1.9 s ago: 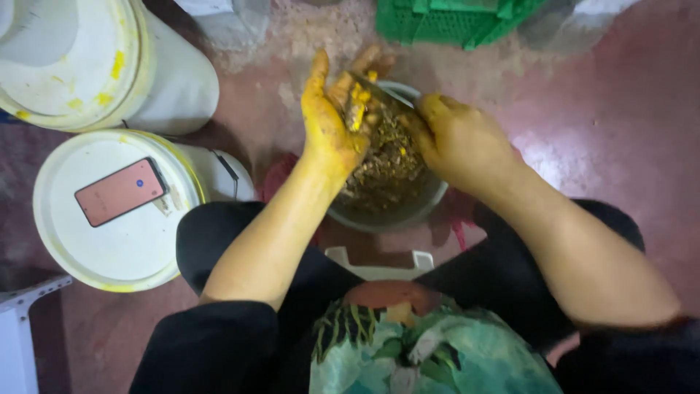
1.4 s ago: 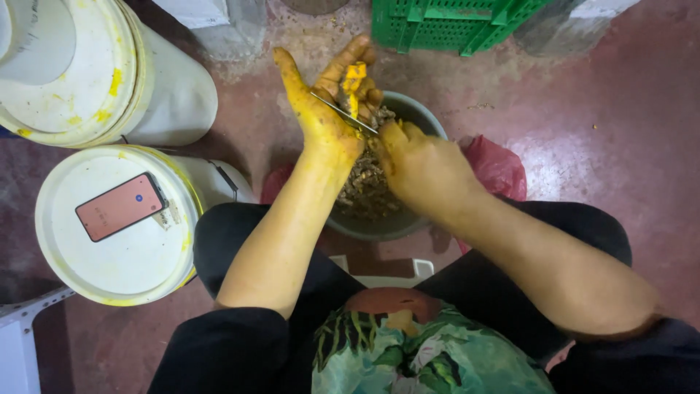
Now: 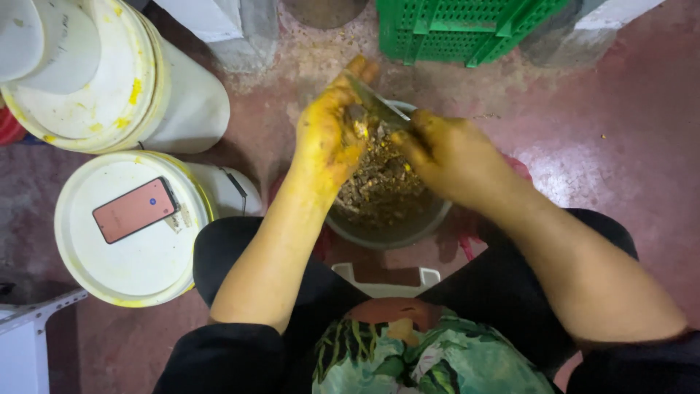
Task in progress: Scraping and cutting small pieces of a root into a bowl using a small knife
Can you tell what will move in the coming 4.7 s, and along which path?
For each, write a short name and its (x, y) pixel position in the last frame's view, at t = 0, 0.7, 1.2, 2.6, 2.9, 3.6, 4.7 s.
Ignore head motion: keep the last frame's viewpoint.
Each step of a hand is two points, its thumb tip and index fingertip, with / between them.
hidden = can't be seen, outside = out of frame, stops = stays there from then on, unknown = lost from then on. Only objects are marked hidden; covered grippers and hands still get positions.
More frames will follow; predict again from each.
small knife: (385, 109) (434, 130) (430, 134) (434, 147) (432, 148) (392, 106) (371, 133)
turmeric root piece: (359, 123) (567, 231) outside hidden (551, 326) (373, 113) (353, 120)
left hand: (356, 98)/(364, 58) (452, 271)/(474, 212) (601, 299)/(592, 225) unknown
right hand: (397, 142)/(411, 143) (437, 157)/(455, 149) (432, 159)/(451, 148) (428, 168)/(455, 160) (440, 174)/(455, 162) (420, 135)/(427, 121) (406, 167)/(411, 162)

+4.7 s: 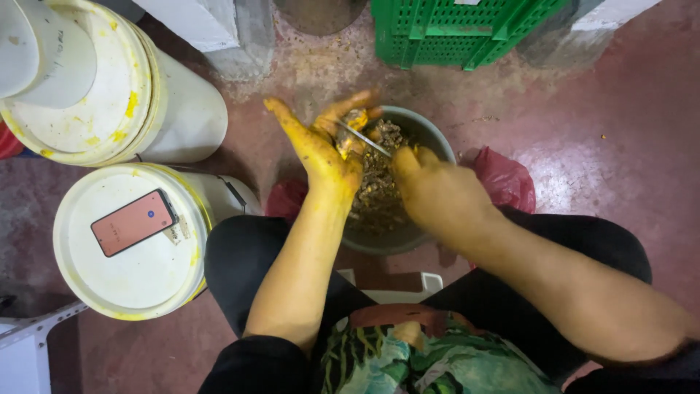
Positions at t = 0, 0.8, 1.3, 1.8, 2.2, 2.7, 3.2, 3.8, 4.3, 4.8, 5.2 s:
small knife: (370, 142) (379, 138) (369, 154) (366, 171) (415, 108) (406, 106) (350, 154) (359, 140) (367, 124) (348, 155) (364, 143)
turmeric root piece: (351, 131) (346, 130) (337, 128) (343, 130) (380, 141) (378, 139) (361, 132) (356, 140) (358, 138) (345, 129) (345, 138)
left hand: (267, 106)/(363, 87) (257, 102)/(357, 85) (247, 94)/(352, 77) (259, 102)/(358, 90) (324, 119)/(381, 88) (325, 108)/(391, 103) (289, 115)/(358, 99) (297, 124)/(355, 107) (302, 106)/(371, 91) (282, 104)/(360, 83) (329, 114)/(360, 85)
right hand: (406, 176)/(411, 171) (408, 174)/(418, 165) (399, 191)/(409, 183) (390, 201)/(399, 192) (387, 149)/(406, 134) (395, 141)/(408, 125) (379, 189)/(388, 180) (387, 178)/(396, 170) (380, 157)/(389, 145) (378, 191)/(387, 179) (390, 175)/(400, 169)

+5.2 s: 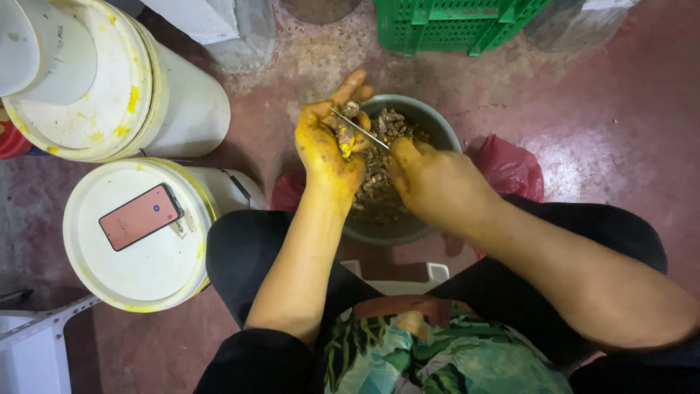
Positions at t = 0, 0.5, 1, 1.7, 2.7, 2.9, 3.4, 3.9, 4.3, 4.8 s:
small knife: (366, 134) (374, 123) (353, 144) (369, 120) (365, 151) (383, 110) (383, 107) (375, 118) (376, 129) (380, 141)
turmeric root piece: (347, 129) (370, 135) (366, 131) (363, 137) (367, 129) (371, 126) (370, 131) (365, 135) (366, 136) (354, 131)
left hand: (330, 105)/(362, 74) (367, 100)/(377, 83) (364, 106)/(363, 107) (360, 93)/(372, 91) (310, 90)/(366, 86) (309, 92)/(367, 78) (319, 81)/(373, 83) (292, 90)/(367, 88) (292, 97)/(364, 94) (274, 107)/(352, 88)
right hand: (394, 166)/(404, 160) (369, 168)/(397, 130) (369, 167)/(390, 156) (365, 160)/(398, 134) (364, 165)/(383, 153) (367, 160)/(391, 133) (369, 156)/(404, 116) (368, 165)/(397, 125) (372, 165)/(398, 144) (392, 173)/(415, 160)

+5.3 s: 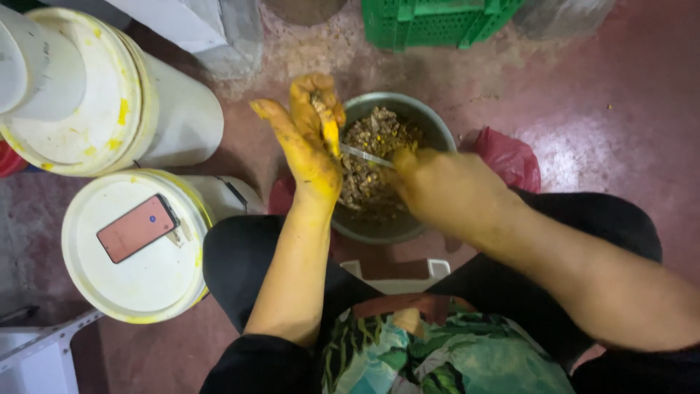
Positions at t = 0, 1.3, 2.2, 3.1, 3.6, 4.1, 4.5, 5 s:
small knife: (370, 158) (352, 159) (355, 151) (359, 138) (353, 151) (362, 122) (354, 139) (353, 144)
turmeric root piece: (328, 125) (344, 130) (348, 130) (347, 144) (348, 140) (356, 144) (351, 149) (353, 152)
left hand: (254, 110)/(326, 86) (265, 97)/(332, 96) (262, 103)/(337, 99) (339, 103)/(355, 73) (339, 104)/(351, 80) (353, 110)/(364, 75) (339, 110)/(357, 82) (343, 114)/(362, 86)
right hand: (387, 175)/(408, 169) (356, 188)/(386, 171) (370, 171)/(386, 162) (381, 157)/(393, 147) (373, 164)/(386, 149) (371, 137)/(375, 137) (371, 156)/(377, 145) (370, 161)/(380, 149)

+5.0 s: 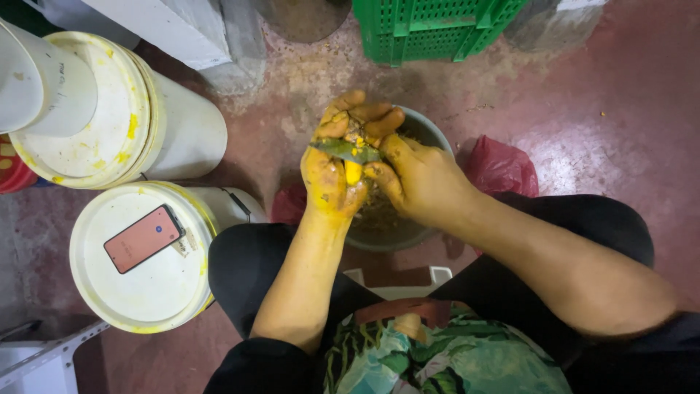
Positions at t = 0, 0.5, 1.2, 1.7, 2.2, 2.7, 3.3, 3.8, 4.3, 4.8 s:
small knife: (353, 151) (352, 143) (360, 125) (420, 109) (367, 146) (375, 112) (367, 139) (373, 110) (371, 134) (383, 110)
turmeric root piece: (353, 158) (354, 152) (356, 155) (391, 121) (378, 131) (386, 126) (383, 121) (388, 136) (387, 136) (393, 146)
left hand: (343, 122)/(361, 96) (340, 118)/(353, 74) (352, 120)/(369, 68) (381, 118)/(397, 121) (358, 125)/(378, 130) (376, 137)/(382, 124) (372, 149)/(391, 115) (385, 162)/(388, 141) (377, 163)/(386, 154) (385, 167)/(382, 174)
right hand: (370, 167)/(380, 155) (373, 162)/(375, 155) (385, 142)/(383, 164) (374, 143)/(389, 122) (383, 165)/(389, 89) (392, 140)/(393, 119) (387, 156)/(398, 78) (395, 131)/(399, 99) (398, 156)/(391, 98) (407, 136)/(399, 106)

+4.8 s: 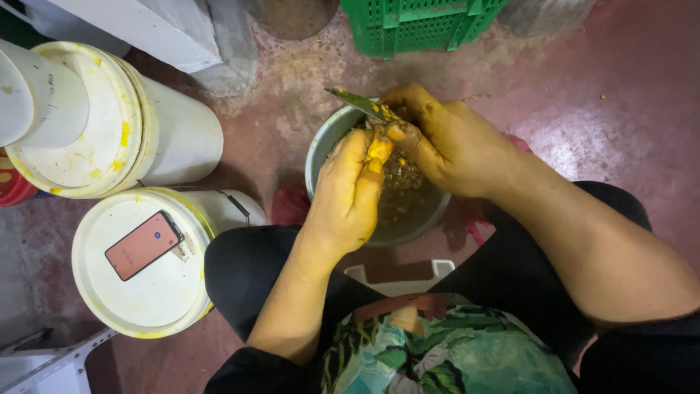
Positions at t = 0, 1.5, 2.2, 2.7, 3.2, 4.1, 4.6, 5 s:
small knife: (367, 106) (363, 110) (355, 133) (368, 112) (357, 117) (358, 122) (364, 106) (395, 101)
left hand: (372, 164)/(370, 171) (390, 165)/(378, 155) (366, 161)/(356, 150) (379, 157)/(377, 139) (377, 157)/(373, 134) (370, 158)/(364, 138) (382, 161)/(372, 144) (372, 151)/(366, 130)
right hand: (393, 131)/(384, 101) (389, 134)/(396, 99) (383, 154)/(379, 80) (391, 135)/(386, 78) (384, 138)/(389, 93) (390, 143)/(378, 76) (395, 133)/(371, 102) (413, 116)/(397, 145)

